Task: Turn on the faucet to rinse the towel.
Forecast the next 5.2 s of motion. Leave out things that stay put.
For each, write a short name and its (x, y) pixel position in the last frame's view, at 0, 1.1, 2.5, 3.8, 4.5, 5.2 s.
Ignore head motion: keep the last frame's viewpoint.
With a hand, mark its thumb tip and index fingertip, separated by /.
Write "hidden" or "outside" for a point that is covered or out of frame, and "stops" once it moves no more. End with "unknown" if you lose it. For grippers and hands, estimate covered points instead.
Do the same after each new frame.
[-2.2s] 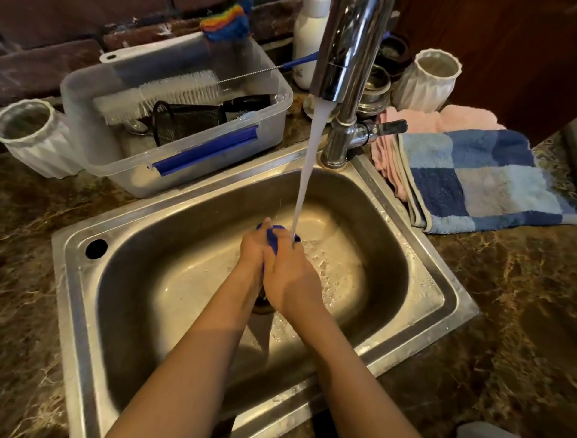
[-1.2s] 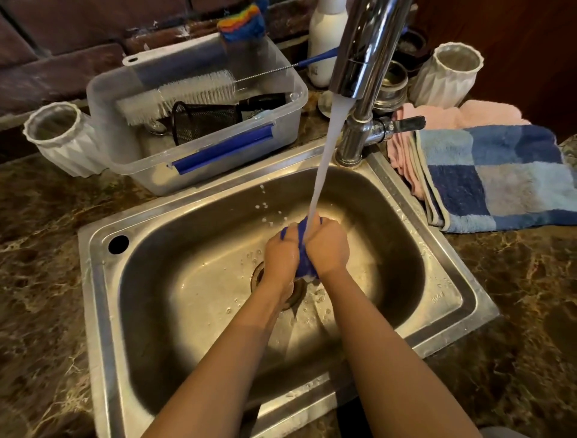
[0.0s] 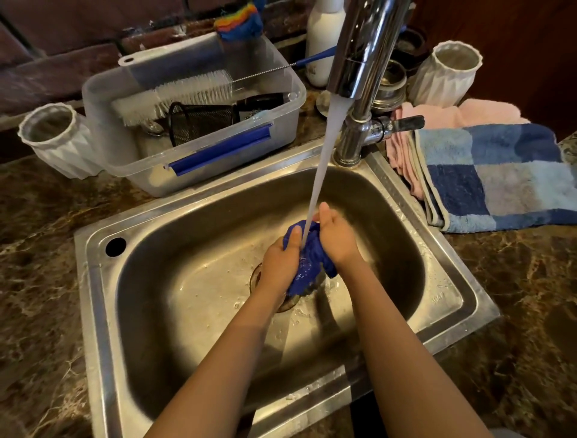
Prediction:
blue towel: (308, 257) (293, 240) (294, 254) (309, 255) (298, 253) (287, 253)
left hand: (294, 223)/(307, 240) (286, 223)/(289, 213) (289, 224)/(308, 232) (302, 234)/(316, 240) (278, 208)/(299, 222) (282, 235)/(289, 240)
right hand: (321, 202)/(310, 217) (304, 268)/(294, 232) (295, 210)/(296, 230) (307, 203)/(310, 227) (296, 205)/(291, 223) (293, 235)/(293, 232)

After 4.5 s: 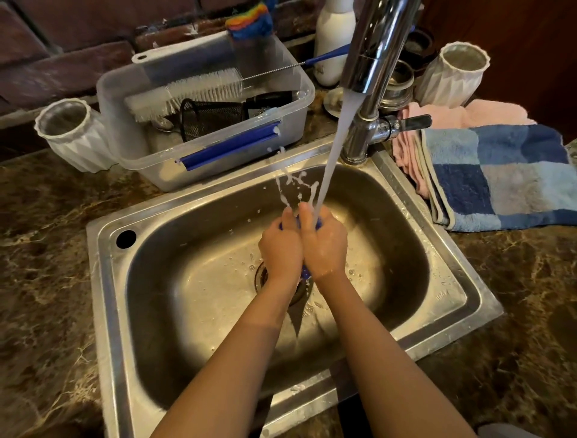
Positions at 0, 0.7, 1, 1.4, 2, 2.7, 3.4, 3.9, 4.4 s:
blue towel: (304, 248) (292, 249) (297, 249) (303, 251) (310, 247) (310, 243) (296, 238) (309, 249) (305, 247)
left hand: (285, 204)/(306, 218) (288, 231)/(295, 236) (297, 238)/(311, 241) (293, 219)/(304, 231) (295, 225)/(305, 232) (300, 220)/(314, 239) (290, 217)/(303, 231) (294, 230)/(304, 243) (299, 233)/(300, 227)
right hand: (303, 201)/(298, 218) (299, 230)/(299, 228) (298, 209)/(300, 229) (308, 226)/(303, 225) (321, 207)/(314, 217) (325, 199)/(318, 224) (274, 233)/(292, 222) (323, 216)/(307, 232) (311, 230)/(316, 227)

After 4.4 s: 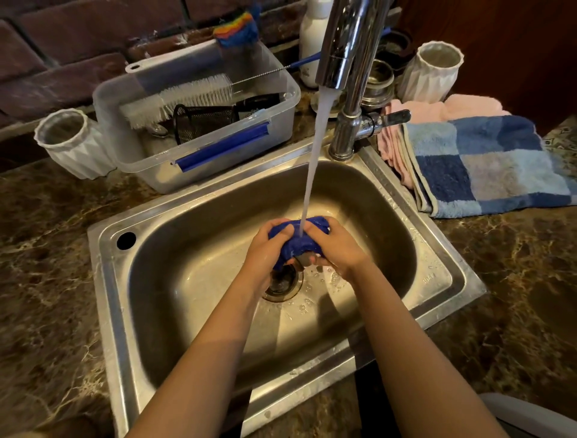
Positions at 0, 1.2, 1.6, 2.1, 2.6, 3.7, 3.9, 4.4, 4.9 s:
blue towel: (298, 240) (298, 244) (292, 229) (307, 237) (299, 230) (298, 236) (296, 231) (309, 230) (312, 238)
left hand: (293, 227)/(293, 222) (301, 221)/(311, 229) (294, 207)/(304, 219) (291, 220)/(305, 229) (291, 206)/(289, 191) (288, 207)/(291, 216) (290, 216)/(305, 222) (308, 208)/(308, 217) (305, 215)/(308, 217)
right hand: (303, 224)/(308, 221) (301, 190)/(302, 210) (285, 224)/(288, 225) (327, 197)/(314, 210) (310, 211)/(313, 205) (306, 200)/(303, 215) (284, 203)/(293, 212) (338, 166)/(334, 177) (392, 108)/(384, 121)

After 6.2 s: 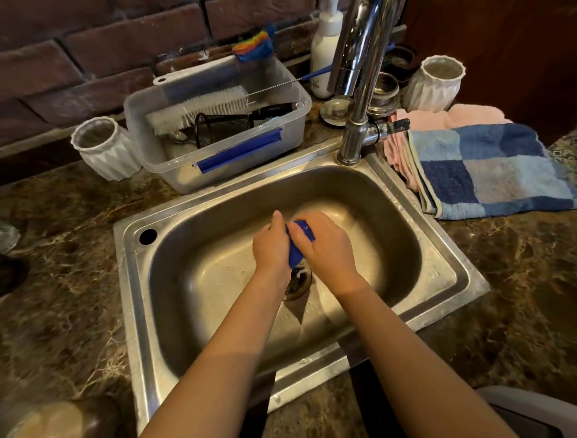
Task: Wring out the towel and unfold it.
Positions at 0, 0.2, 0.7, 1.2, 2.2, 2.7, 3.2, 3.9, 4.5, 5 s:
blue towel: (298, 242) (294, 252) (299, 259) (280, 256) (292, 270) (272, 259) (266, 254) (283, 252) (289, 259) (281, 270)
left hand: (279, 213)/(294, 225) (274, 216)/(289, 236) (285, 224)/(290, 244) (279, 242)/(281, 247) (278, 226)/(281, 251) (267, 238)/(279, 241) (258, 239)/(265, 249) (258, 216)/(270, 241) (274, 233)/(273, 254) (262, 247)/(273, 271)
right hand: (289, 223)/(292, 223) (293, 228)/(297, 230) (299, 233)/(291, 254) (268, 267)/(271, 226) (292, 254)/(293, 265) (259, 273)/(256, 226) (264, 233)/(274, 245) (284, 236)/(283, 248) (295, 239)/(289, 253) (279, 234)/(294, 260)

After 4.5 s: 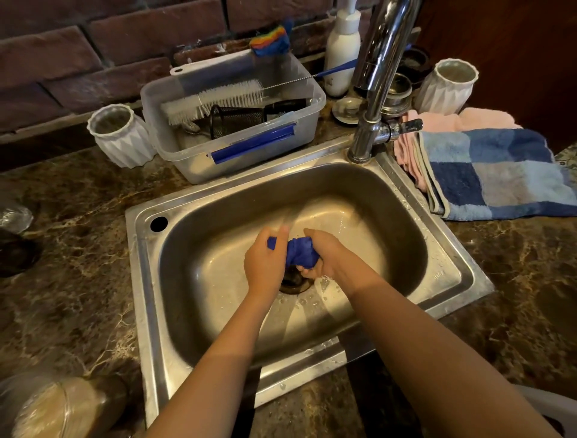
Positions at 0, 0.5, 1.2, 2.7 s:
blue towel: (298, 252) (290, 261) (313, 279) outside
left hand: (285, 225)/(282, 246) (272, 238)/(282, 262) (307, 278)/(308, 278) outside
right hand: (303, 233)/(297, 246) (289, 226)/(304, 252) (323, 265)/(319, 250) outside

